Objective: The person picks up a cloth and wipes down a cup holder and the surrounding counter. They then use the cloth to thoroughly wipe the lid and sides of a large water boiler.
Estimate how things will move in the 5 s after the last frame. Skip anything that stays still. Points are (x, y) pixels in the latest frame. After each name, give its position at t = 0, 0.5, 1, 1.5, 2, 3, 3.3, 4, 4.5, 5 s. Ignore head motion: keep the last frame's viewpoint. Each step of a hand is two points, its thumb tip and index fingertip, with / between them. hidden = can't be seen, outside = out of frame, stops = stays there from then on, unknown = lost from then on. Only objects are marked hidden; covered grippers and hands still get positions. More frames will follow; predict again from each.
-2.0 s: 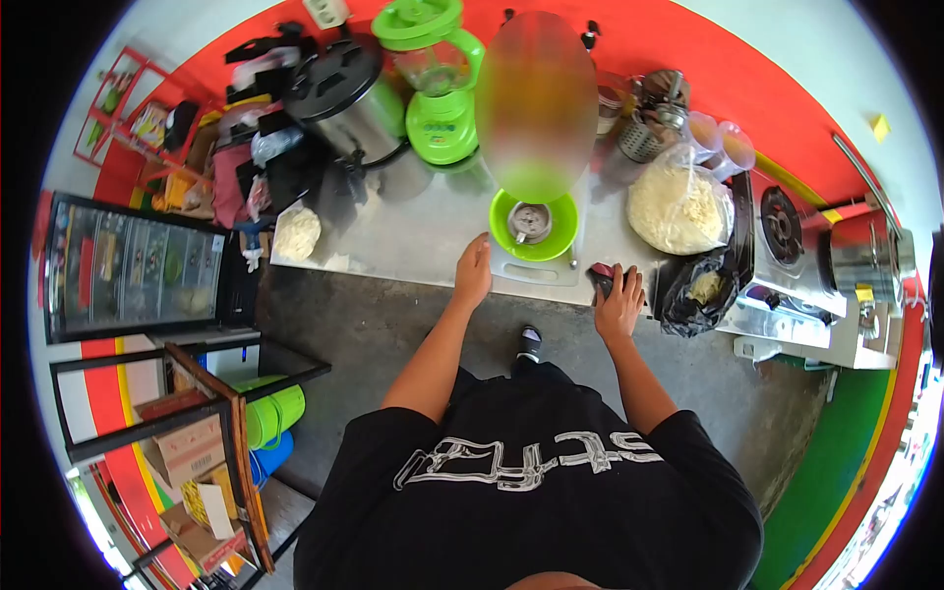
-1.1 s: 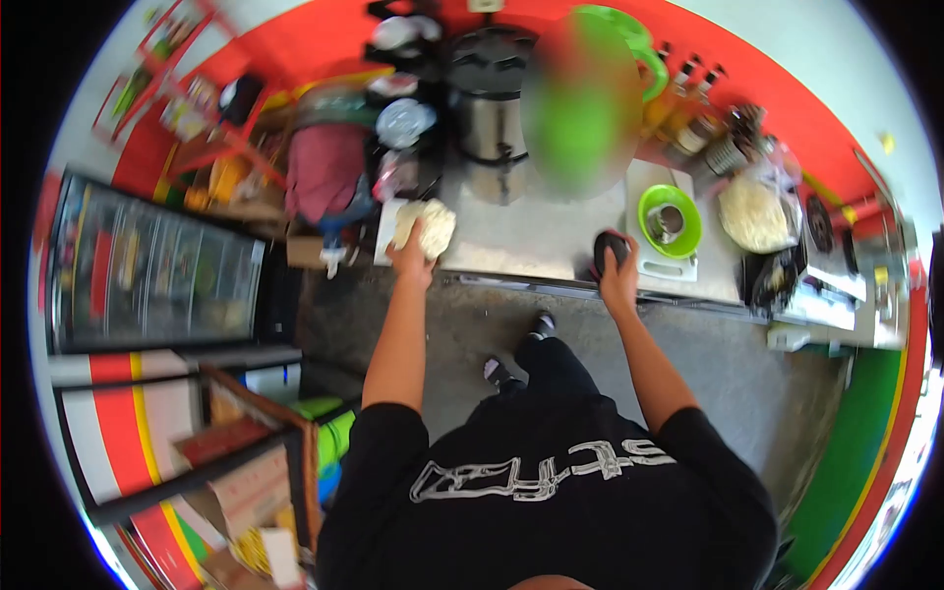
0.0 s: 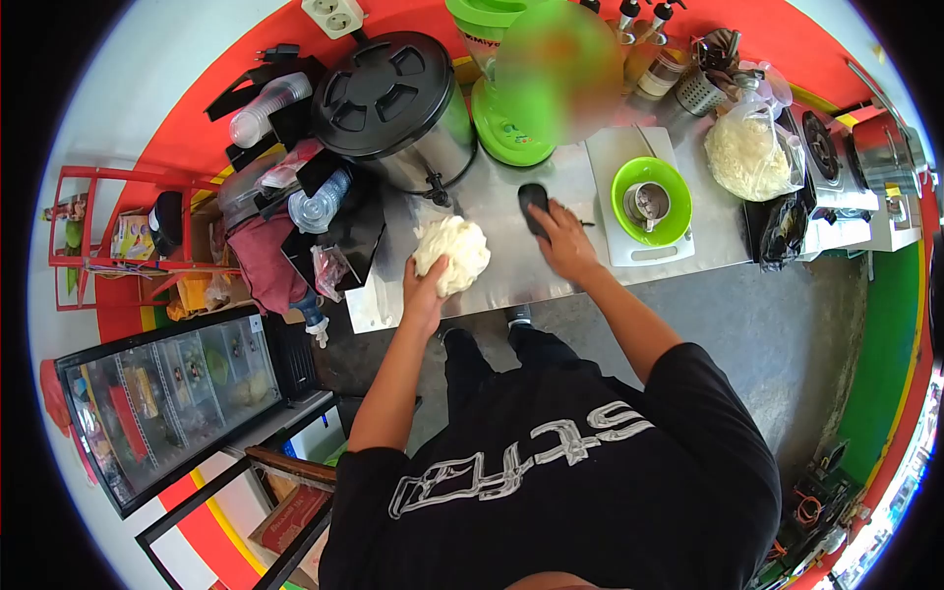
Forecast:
grey and maroon cloth: (534, 208) (590, 237) (528, 277) (407, 299) (382, 325) (426, 229) (416, 253) (432, 226) (447, 251) (394, 299)
pale cabbage chunk: (451, 254) (530, 222) stops
left hand: (445, 258)/(429, 247) (531, 222)/(505, 207) (469, 269)/(466, 258) (399, 310)/(397, 281) (371, 346)/(381, 307) (367, 316)/(341, 277) stops
right hand: (544, 236)/(538, 201) (590, 261)/(609, 225) (519, 301)/(543, 266) (410, 311)/(409, 295) (400, 322)/(399, 298) (398, 253)/(397, 212) (403, 277)/(391, 257) (407, 239)/(395, 216) (457, 265)/(449, 242) (384, 316)/(373, 295)

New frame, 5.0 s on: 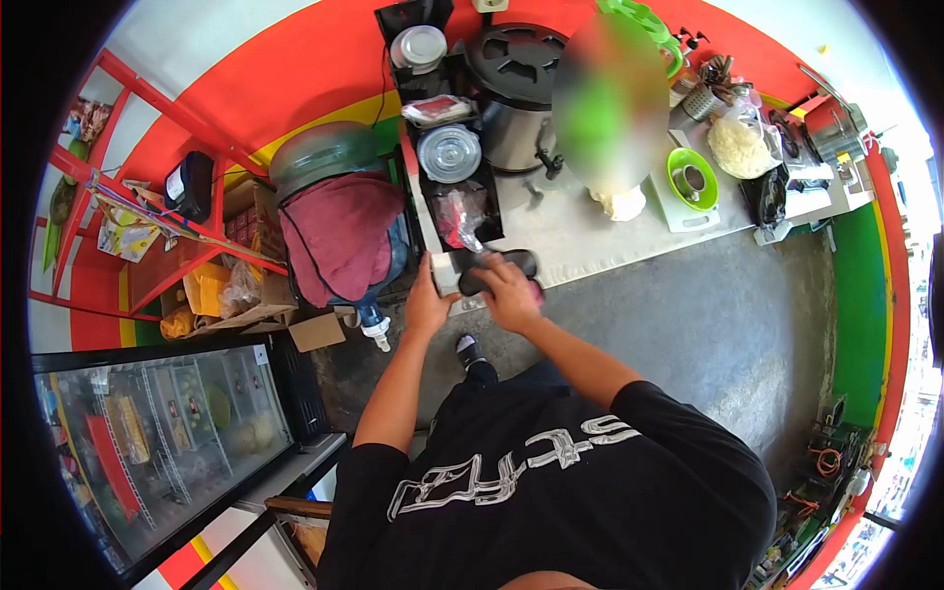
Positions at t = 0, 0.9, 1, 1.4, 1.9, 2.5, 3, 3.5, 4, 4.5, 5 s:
grey and maroon cloth: (499, 271) (537, 267) (506, 283) (465, 298) (566, 232) (500, 193) (519, 210) (556, 202) (469, 316) (432, 328) (422, 325)
left hand: (457, 299)/(424, 252) (445, 298)/(444, 306) (438, 294)/(436, 291) (433, 311)/(431, 297) (455, 300)/(433, 257) (454, 304)/(433, 275) (447, 297)/(433, 268) (444, 301)/(424, 276) (433, 335)/(427, 331) (430, 337)/(414, 322) (395, 345)/(370, 332)
right hand: (485, 292)/(475, 269) (519, 304)/(528, 258) (494, 323)/(489, 273) (479, 297)/(461, 282) (538, 251)/(571, 224) (497, 197)/(490, 170) (511, 221)/(498, 198) (538, 224)/(550, 187) (451, 331)/(425, 317) (454, 330)/(428, 309) (426, 290)/(435, 285)

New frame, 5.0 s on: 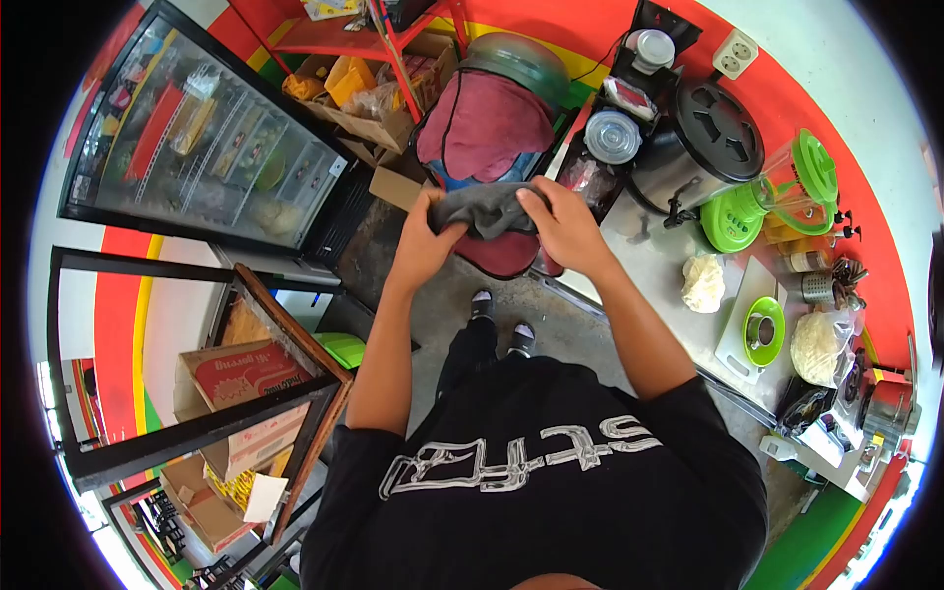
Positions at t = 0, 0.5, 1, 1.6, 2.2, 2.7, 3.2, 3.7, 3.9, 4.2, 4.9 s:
grey and maroon cloth: (491, 223) (521, 212) (520, 134) (513, 112) (572, 151) (594, 91) (587, 100) (588, 105) (586, 110) (578, 91) (597, 89)
left hand: (457, 222)/(448, 198) (514, 231)/(512, 189) (452, 111)/(493, 105) (509, 116)/(528, 107) (579, 149)/(590, 146) (586, 76)/(609, 87) (585, 115)/(610, 115) (577, 116)/(599, 136) (579, 107)/(594, 129) (575, 97)/(563, 121) (595, 86)/(608, 99)
right hand: (521, 194)/(528, 201) (525, 227)/(521, 198) (598, 112)/(607, 90) (638, 133)/(679, 121) (577, 158)/(659, 146) (575, 155)/(661, 149) (577, 152)/(661, 146) (583, 147)/(661, 149) (593, 122)/(671, 112) (594, 117)/(670, 104) (618, 102)/(671, 90)

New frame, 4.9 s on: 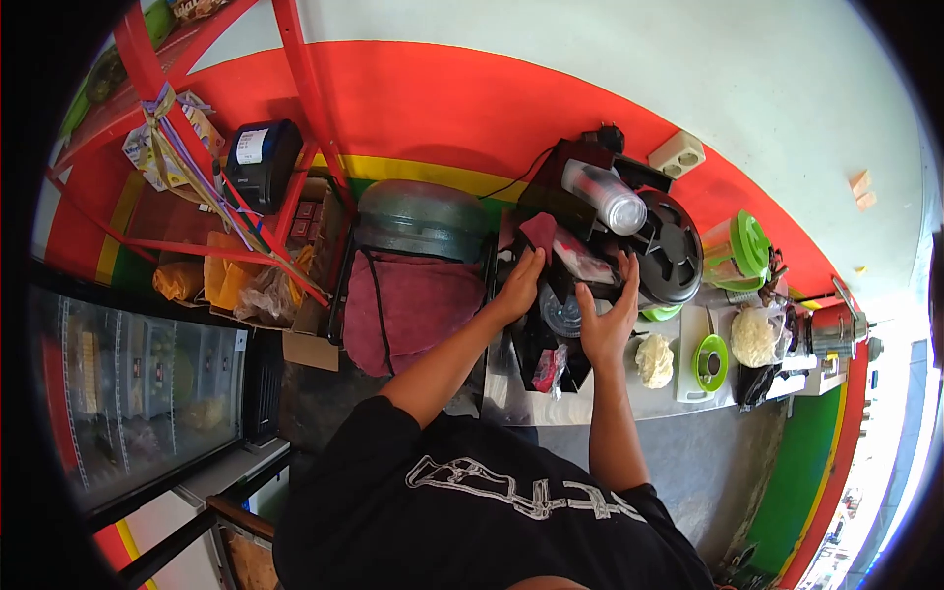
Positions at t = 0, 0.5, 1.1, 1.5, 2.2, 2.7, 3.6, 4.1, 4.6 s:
grey and maroon cloth: (534, 239) (516, 205) (545, 185) (567, 216) (559, 194) (538, 207) (588, 165) (560, 167) (553, 163)
left hand: (539, 247)/(542, 239) (521, 199)/(530, 209) (553, 198)/(558, 192) (577, 242)/(588, 212) (576, 215)/(582, 185) (545, 211)/(552, 210) (608, 198)/(613, 162) (576, 173)/(586, 165) (560, 175)/(573, 162)
right hand: (582, 284)/(635, 252) (582, 283)/(633, 251) (581, 285)/(633, 254) (584, 283)/(632, 255) (576, 286)/(665, 250) (559, 284)/(653, 224) (563, 282)/(648, 224) (561, 285)/(651, 221) (557, 262)/(618, 193)

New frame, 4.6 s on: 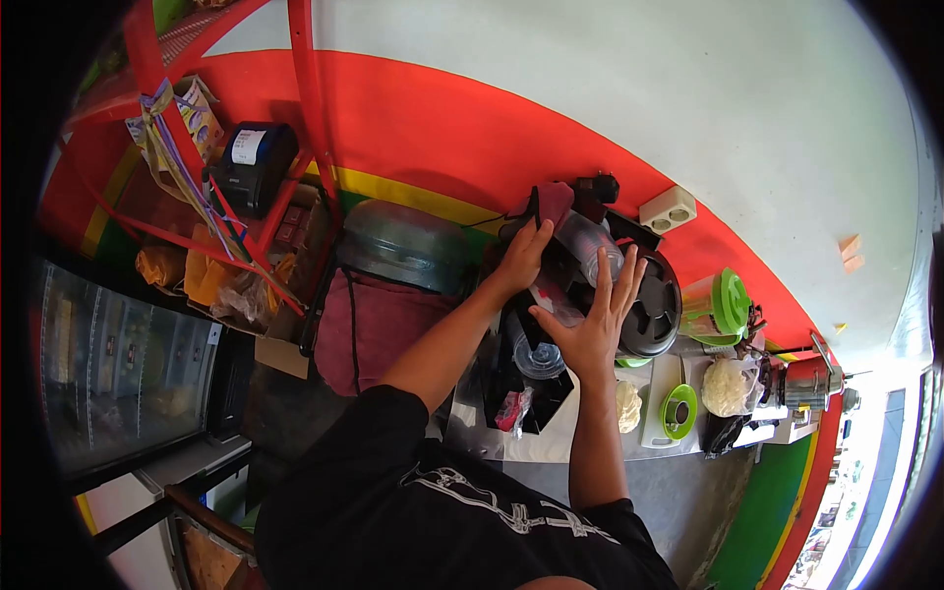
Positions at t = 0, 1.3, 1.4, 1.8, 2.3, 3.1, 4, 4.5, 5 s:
grey and maroon cloth: (543, 206) (516, 256) (526, 243) (498, 245) (499, 279) (528, 254) (504, 288) (517, 247) (496, 245)
left hand: (548, 220)/(563, 207) (508, 251)/(527, 248) (516, 246)/(534, 240) (495, 233)/(502, 243) (491, 291)/(501, 281) (509, 270)/(533, 252) (468, 278)/(501, 258) (507, 253)/(526, 248) (494, 241)/(509, 249)

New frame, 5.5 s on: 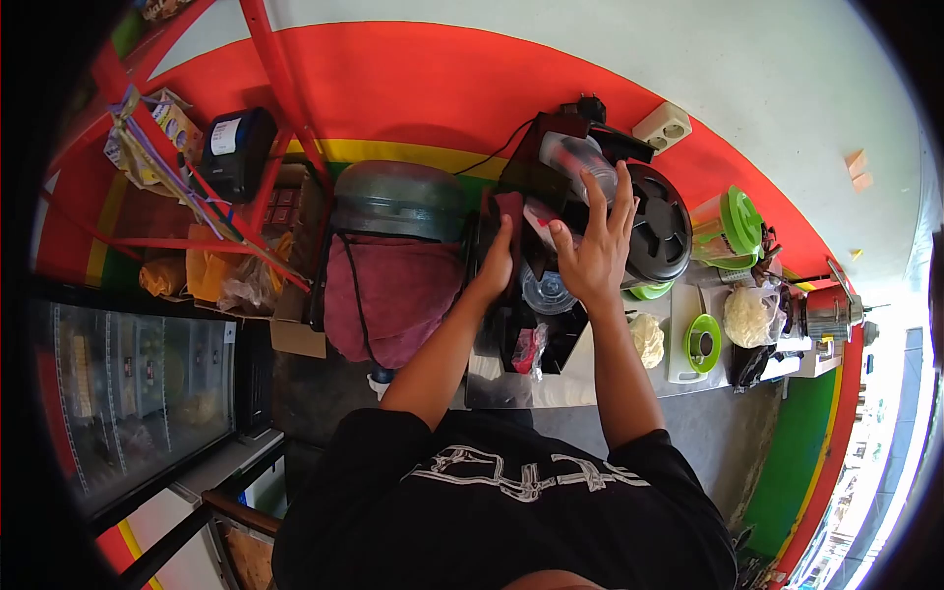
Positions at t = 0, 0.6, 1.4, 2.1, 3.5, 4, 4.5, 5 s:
grey and maroon cloth: (504, 218) (513, 306) (495, 274) (495, 187) (486, 379) (551, 375) (642, 412) (645, 454)
left hand: (499, 216)/(521, 207) (468, 274)/(509, 269) (502, 280)/(507, 258) (485, 181)/(501, 192) (523, 384)/(503, 369) (585, 386)/(573, 367) (647, 416)/(644, 413) (649, 453)/(643, 454)
right hand: (548, 220)/(588, 170) (566, 219)/(590, 175) (539, 227)/(586, 173) (542, 232)/(588, 175) (616, 377)/(640, 345) (625, 411)/(628, 403) (633, 418)/(619, 409) (611, 433)/(613, 418)

